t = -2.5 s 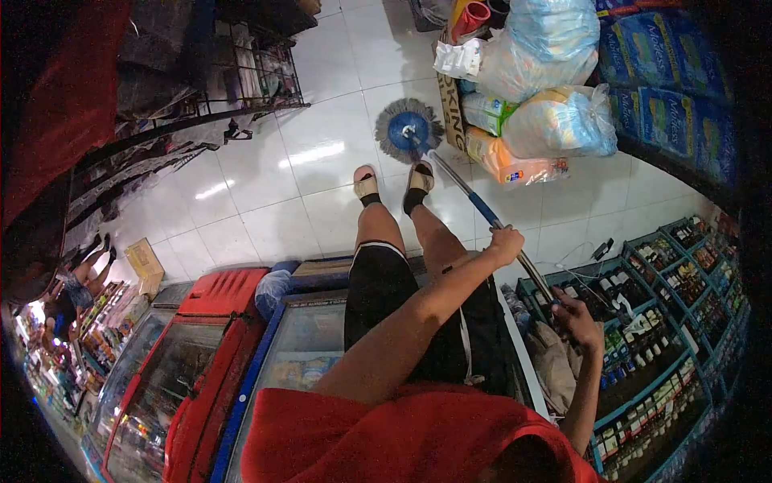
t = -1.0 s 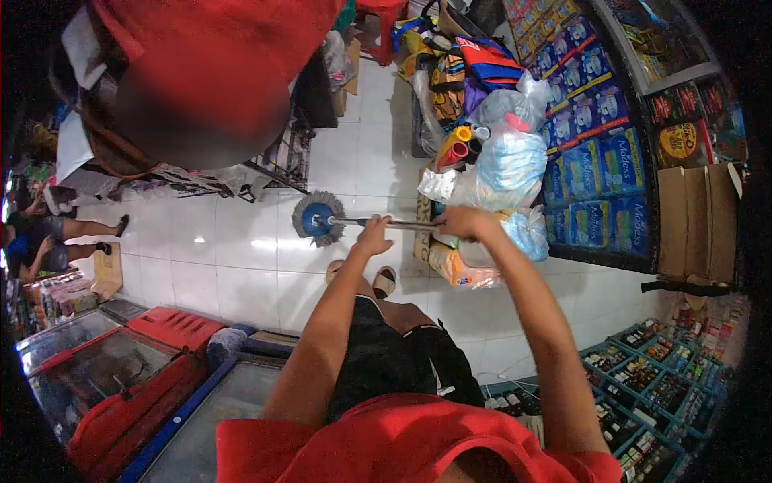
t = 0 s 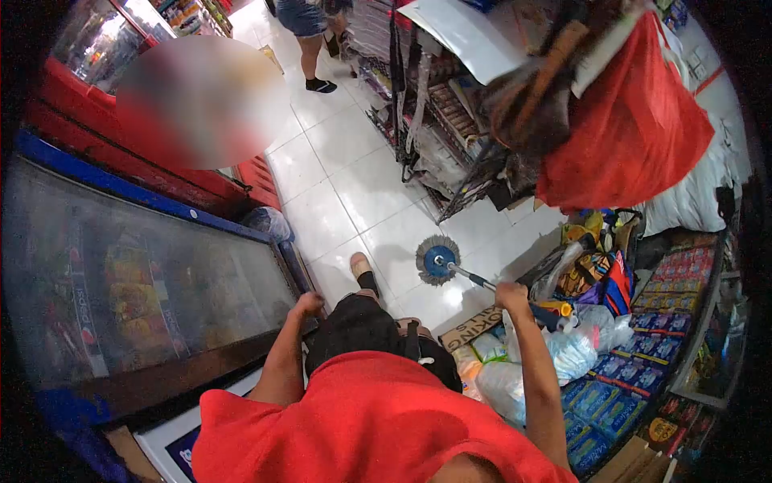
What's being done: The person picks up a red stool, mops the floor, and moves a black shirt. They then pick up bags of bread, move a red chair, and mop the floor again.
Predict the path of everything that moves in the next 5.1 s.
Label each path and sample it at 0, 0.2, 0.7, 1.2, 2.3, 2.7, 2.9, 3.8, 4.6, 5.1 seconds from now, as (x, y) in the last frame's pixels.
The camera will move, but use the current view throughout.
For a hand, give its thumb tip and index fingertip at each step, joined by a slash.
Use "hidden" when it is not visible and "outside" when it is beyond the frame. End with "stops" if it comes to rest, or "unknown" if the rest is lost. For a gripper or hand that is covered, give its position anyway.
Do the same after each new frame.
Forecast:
blue spin mop with metal handle: (475, 279) (463, 238) (303, 112) (272, 55) (197, 21) (196, 12) (203, 9) (230, 23) outside outside
small white scrap: hidden hidden hidden hidden hidden hidden hidden (277, 34) outside outside
left hand: (323, 303)/(323, 300) (326, 258)/(328, 255) (293, 189)/(294, 186) (261, 65)/(260, 71) (202, 17)/(202, 19) (201, 10)/(201, 11) (207, 8)/(207, 8) (216, 8)/(215, 9) outside outside
right hand: (499, 292)/(502, 293) (474, 235)/(474, 232) (311, 91)/(312, 91) (220, 20)/(213, 23) (258, 5)/(259, 7) (244, 2)/(243, 4) (253, 5)/(254, 7) (272, 37)/(275, 39) outside outside

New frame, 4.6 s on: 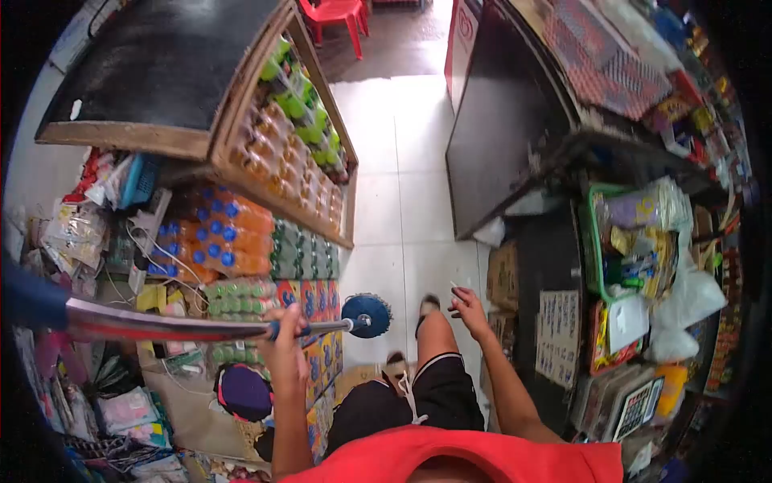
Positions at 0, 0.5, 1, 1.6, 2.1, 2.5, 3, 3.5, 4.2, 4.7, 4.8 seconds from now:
blue spin mop with metal handle: (273, 328) (325, 68) (333, 36) (296, 84) (292, 87) hidden hidden hidden hidden hidden hidden
small white scrap: (454, 285) (435, 161) (413, 64) (411, 23) (409, 1) outside outside outside outside outside outside
left hand: (289, 305)/(288, 324) (344, 58)/(339, 73) (335, 27)/(334, 32) (282, 78)/(280, 83) (259, 81)/(256, 91) (345, 46)/(345, 50) outside outside outside outside outside
right hand: (454, 299)/(452, 290) (437, 159)/(433, 161) (416, 59)/(414, 63) (405, 12)/(402, 17) (415, 8)/(414, 11) outside outside outside outside outside outside

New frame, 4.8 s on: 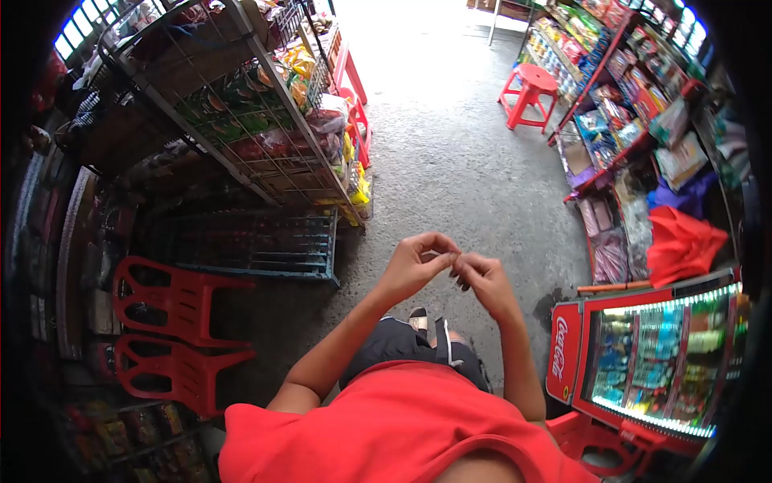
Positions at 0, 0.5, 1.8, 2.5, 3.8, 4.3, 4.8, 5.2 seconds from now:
small white scrap: (457, 256) (422, 90) hidden hidden hidden hidden hidden hidden
large clear bag of bread rolls: hidden hidden (250, 70) (250, 70) outside (303, 18) (297, 24) (317, 17)
small clear bag of round buns: hidden hidden (276, 21) (261, 25) (312, 12) outside outside outside
left hand: (455, 258)/(457, 252) (415, 88)/(414, 90) (296, 22)/(295, 22) (268, 51)/(272, 53) outside (318, 3)/(303, 9) (306, 6)/(290, 13) (323, 1)/(322, 5)
right hand: (461, 264)/(453, 265) (423, 89)/(417, 89) (293, 18)/(289, 21) (265, 22)/(262, 24) (298, 17)/(297, 23) (375, 2)/(378, 1) outside outside

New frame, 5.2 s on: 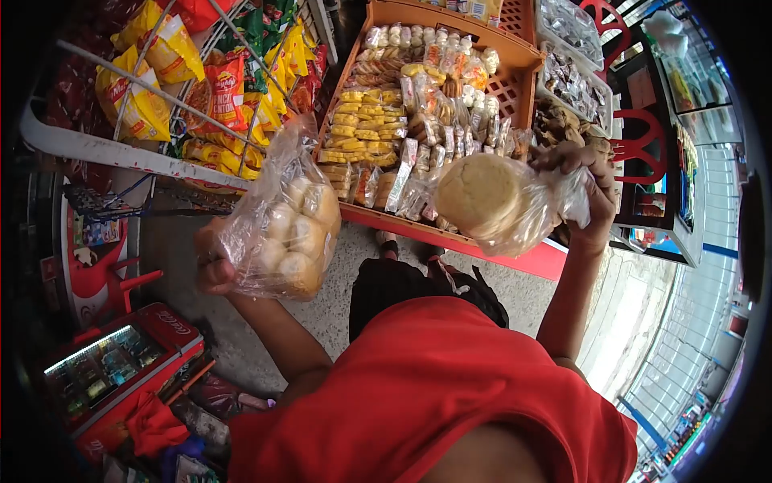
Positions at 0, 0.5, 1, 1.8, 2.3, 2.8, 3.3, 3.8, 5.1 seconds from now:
large clear bag of bread rolls: (283, 229) (350, 240) (378, 310) (323, 395) (242, 396) (185, 345) (133, 293) (64, 205) (87, 87)
small clear bag of round buns: (495, 202) (375, 224) (452, 341) (398, 400) (231, 393) (157, 325) (94, 269) (55, 219) (80, 82)
left hand: (222, 270)/(230, 261) (318, 326)/(322, 314) (391, 224)/(404, 238) (394, 363)/(406, 364) (192, 361)/(204, 356) (156, 346)/(163, 341) (110, 262)/(115, 257) (69, 257)/(69, 253) (76, 213)/(76, 215)
right hand: (585, 173)/(566, 170) (384, 277)/(359, 248) (378, 378)/(371, 376) (515, 168)/(516, 156) (199, 417)/(182, 401) (126, 357)/(119, 354) (79, 297)/(80, 294) (48, 213)/(47, 212) (67, 85)/(66, 87)

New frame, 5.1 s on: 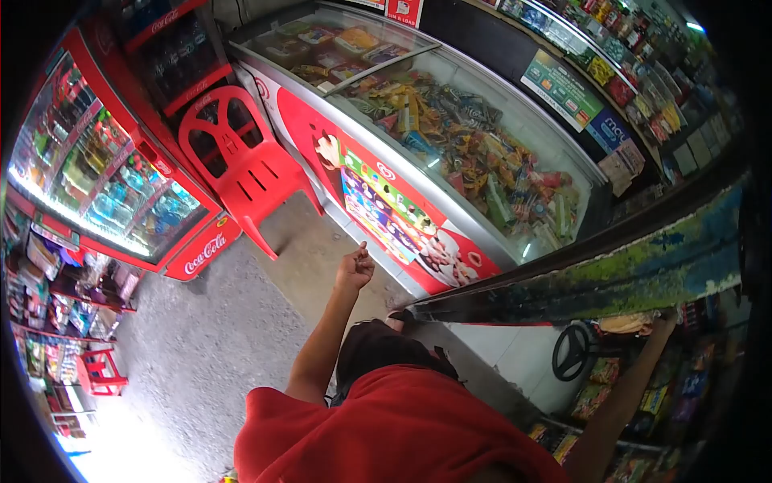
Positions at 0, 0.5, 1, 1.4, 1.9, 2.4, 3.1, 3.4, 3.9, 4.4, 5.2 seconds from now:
large clear bag of bread rolls: (625, 322) (640, 278) hidden hidden hidden hidden hidden hidden hidden hidden hidden
small clear bag of round buns: (645, 326) (644, 266) hidden hidden hidden hidden hidden hidden hidden hidden hidden
red plastic Coca-Cola chair: (247, 173) (247, 173) (247, 173) (247, 173) (247, 173) (247, 173) (247, 173) (247, 173) (247, 173) (239, 160) (235, 210)
left hand: (364, 248)/(364, 242) (385, 291)/(384, 289) (369, 413)/(372, 413) (351, 466)/(359, 462) (343, 439)/(350, 436) (299, 444)/(302, 441) (203, 327)/(208, 328) (119, 184)/(120, 184) (87, 90)/(86, 91) (92, 87)/(85, 93) (110, 143)/(110, 140)
right hand: (676, 298)/(674, 293) (664, 263)/(659, 253) (608, 261)/(603, 259) (521, 412)/(520, 407) (508, 415)/(506, 411) (438, 386)/(438, 385) (251, 247)/(252, 249) (226, 174)/(225, 176) (207, 108)/(207, 111) (205, 95)/(201, 98) (182, 158)/(183, 158)

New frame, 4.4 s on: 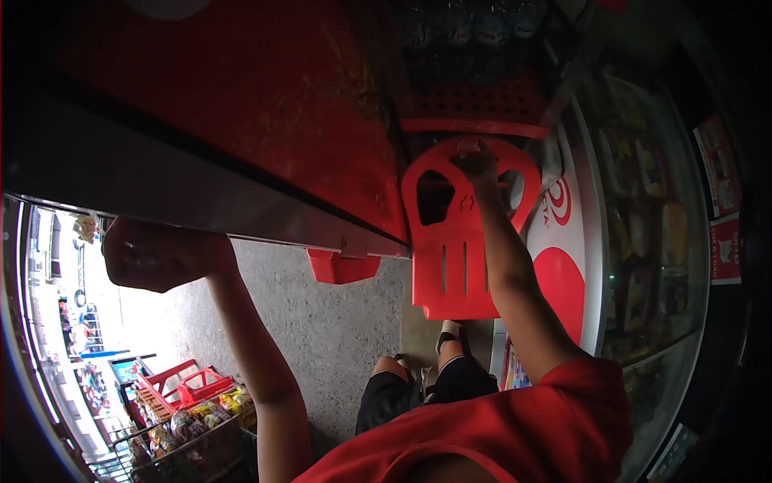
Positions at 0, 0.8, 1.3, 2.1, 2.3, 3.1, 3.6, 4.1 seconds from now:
red plastic Coca-Cola chair: (464, 235) (426, 360) (354, 394) (328, 315) (338, 314) stops
left hand: (139, 211)/(122, 222) (259, 330)/(257, 316) (255, 394)/(255, 390) (272, 327)/(273, 322) (363, 402)/(360, 402) (392, 465)/(391, 461) outside outside
right hand: (484, 142)/(475, 142) (401, 403)/(403, 399) (288, 437)/(290, 426) (420, 472)/(425, 469) outside outside outside unknown

